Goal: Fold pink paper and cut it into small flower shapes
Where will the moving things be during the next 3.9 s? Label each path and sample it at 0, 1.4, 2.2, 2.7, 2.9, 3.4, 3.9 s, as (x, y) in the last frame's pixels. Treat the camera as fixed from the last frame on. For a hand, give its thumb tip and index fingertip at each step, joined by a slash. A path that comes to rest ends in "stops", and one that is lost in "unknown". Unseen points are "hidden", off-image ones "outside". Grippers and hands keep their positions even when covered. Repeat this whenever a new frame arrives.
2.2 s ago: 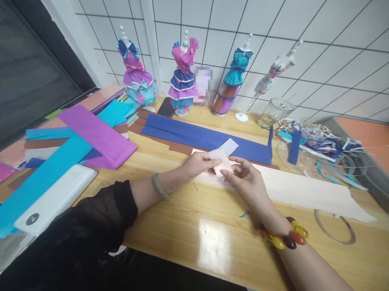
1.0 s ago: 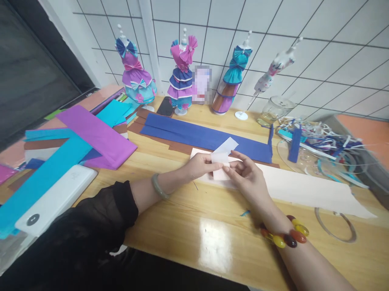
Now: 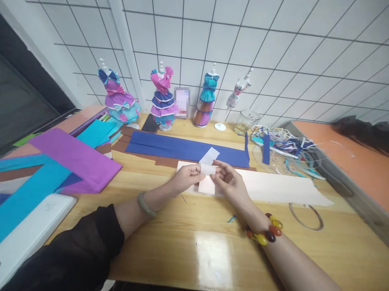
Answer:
left hand: (208, 177)/(207, 176) (204, 175)/(208, 172) (206, 172)/(209, 168) (209, 177)/(210, 173) (208, 179)/(210, 174) (207, 176)/(207, 176) (204, 175)/(207, 175)

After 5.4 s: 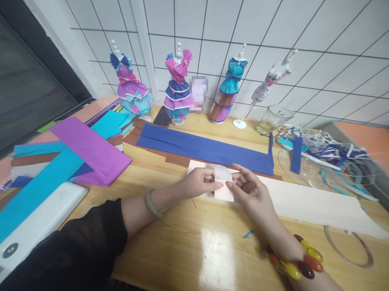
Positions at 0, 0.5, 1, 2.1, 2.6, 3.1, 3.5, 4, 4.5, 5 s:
small pale pink paper piece: (223, 181) (223, 179) (226, 179) (226, 170) (223, 175) (225, 176) (224, 178) (225, 176) (221, 187) (222, 188)
left hand: (225, 186)/(225, 182) (223, 183)/(225, 181) (224, 183)/(222, 182) (226, 185)/(227, 182) (223, 181)/(221, 182) (224, 182)/(220, 184) (224, 182)/(221, 186) (223, 180)/(221, 185) (223, 181)/(223, 182) (221, 178)/(224, 178)
right hand: (230, 182)/(233, 166) (230, 183)/(232, 165) (231, 183)/(234, 164) (230, 181)/(232, 170) (230, 180)/(237, 162) (228, 184)/(238, 183) (227, 184)/(226, 177) (229, 181)/(232, 163) (230, 185)/(226, 182) (232, 186)/(223, 184)

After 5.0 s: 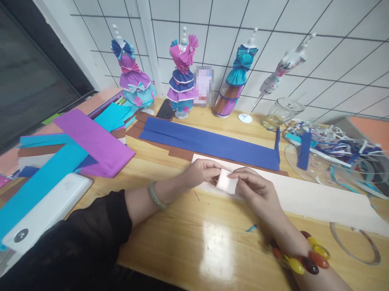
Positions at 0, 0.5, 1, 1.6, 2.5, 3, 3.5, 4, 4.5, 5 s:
left hand: (226, 172)/(229, 172) (227, 178)/(228, 166) (229, 185)/(230, 168) (231, 188)/(231, 166) (232, 184)/(230, 185) (232, 178)/(230, 181) (232, 182)/(230, 182) (232, 187)/(229, 188) (233, 191)/(227, 194) (231, 188)/(227, 188)
right hand: (236, 181)/(228, 178) (242, 176)/(234, 176) (235, 176)/(232, 179) (236, 174)/(233, 182) (238, 173)/(233, 179) (235, 175)/(230, 176) (235, 175)/(230, 176) (232, 178)/(225, 182) (235, 179)/(228, 184) (317, 174)/(304, 168)

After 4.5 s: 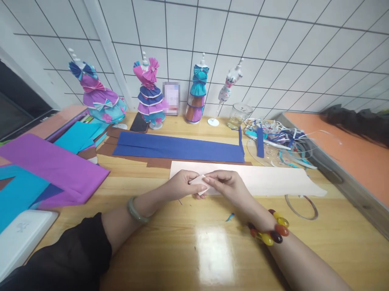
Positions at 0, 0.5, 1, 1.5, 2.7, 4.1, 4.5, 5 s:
small pale pink paper piece: (200, 184) (199, 181) (199, 178) (198, 174) (204, 179) (203, 178) (202, 175) (201, 175)
black and yellow thread snips: hidden (279, 235) (270, 231) (271, 218) (226, 178) (225, 176) stops
left hand: (208, 188)/(205, 192) (207, 186)/(205, 187) (207, 182)/(205, 183) (205, 177)/(204, 177) (208, 183)/(208, 185) (209, 184)/(204, 182) (208, 179)/(204, 181) (208, 179)/(204, 180)
right hand: (208, 177)/(204, 183) (264, 160)/(257, 156) (284, 251)/(269, 232) (272, 217)/(261, 207) (209, 176)/(212, 185) (209, 176)/(215, 183) (208, 179)/(212, 185) (207, 178)/(211, 185)

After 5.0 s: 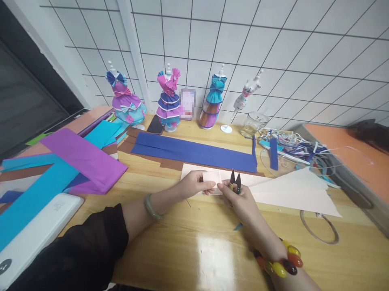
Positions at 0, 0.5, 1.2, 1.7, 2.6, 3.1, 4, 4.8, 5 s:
small pale pink paper piece: (211, 180) (212, 181) (213, 186) (213, 182) (213, 182) (216, 191) (217, 182) stops
left hand: (218, 185)/(214, 186) (218, 184)/(215, 186) (220, 189)/(215, 191) (219, 185)/(215, 187) (221, 188)/(216, 190) (222, 197)/(217, 200) (222, 186)/(219, 191) (222, 190)/(221, 189) (221, 187)/(219, 187)
right hand: (218, 184)/(221, 192) (218, 184)/(220, 192) (221, 182)/(220, 190) (221, 182)/(219, 190) (221, 184)/(220, 192) (222, 184)/(220, 189) (225, 181)/(224, 191) (223, 182)/(226, 195) (227, 179)/(226, 194)

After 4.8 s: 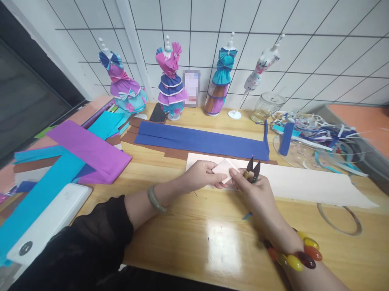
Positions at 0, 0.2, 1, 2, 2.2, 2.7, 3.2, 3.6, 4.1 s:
small pale pink paper piece: (225, 171) (224, 169) (218, 158) (222, 164) stops
black and yellow thread snips: (252, 173) (253, 173) (232, 185) stops
left hand: (231, 179)/(229, 178) (229, 176)/(227, 176) (221, 162)/(223, 160) (226, 169)/(226, 174) (226, 168)/(226, 175) (225, 168)/(226, 174) (225, 168)/(226, 172) stops
right hand: (232, 171)/(235, 184) (236, 167)/(234, 183) (236, 171)/(222, 184) (236, 172)/(223, 189) (235, 172)/(223, 191) (234, 171)/(224, 189) stops

